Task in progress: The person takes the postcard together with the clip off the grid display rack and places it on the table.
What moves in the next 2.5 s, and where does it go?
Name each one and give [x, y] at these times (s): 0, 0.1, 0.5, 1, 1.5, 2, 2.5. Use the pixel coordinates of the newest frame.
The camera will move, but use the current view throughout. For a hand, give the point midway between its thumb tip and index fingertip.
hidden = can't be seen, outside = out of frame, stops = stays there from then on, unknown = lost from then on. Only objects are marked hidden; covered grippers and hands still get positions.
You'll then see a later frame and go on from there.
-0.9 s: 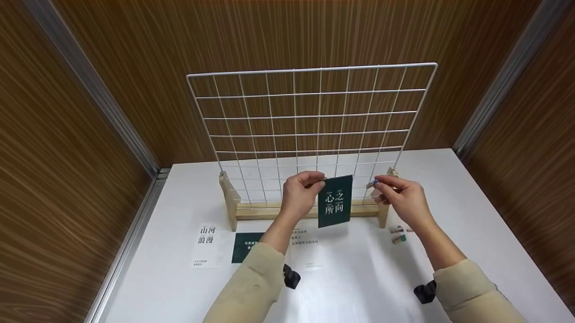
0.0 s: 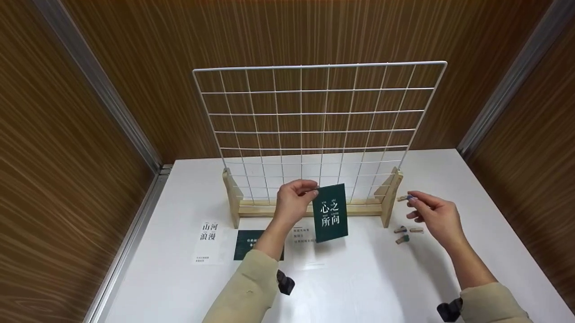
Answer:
dark green postcard with large white characters 心之所向: [330, 213] [330, 215] [334, 221] [341, 229] [346, 239] stops
small wooden clip with blue decoration: [405, 197] [407, 202] [415, 214] [418, 225] [416, 230] [415, 234] [416, 235]
left hand: [322, 187] [322, 188] [326, 194] [331, 202] [337, 209] stops
right hand: [415, 194] [417, 198] [425, 211] [428, 221] [425, 227] [425, 231] [424, 232]

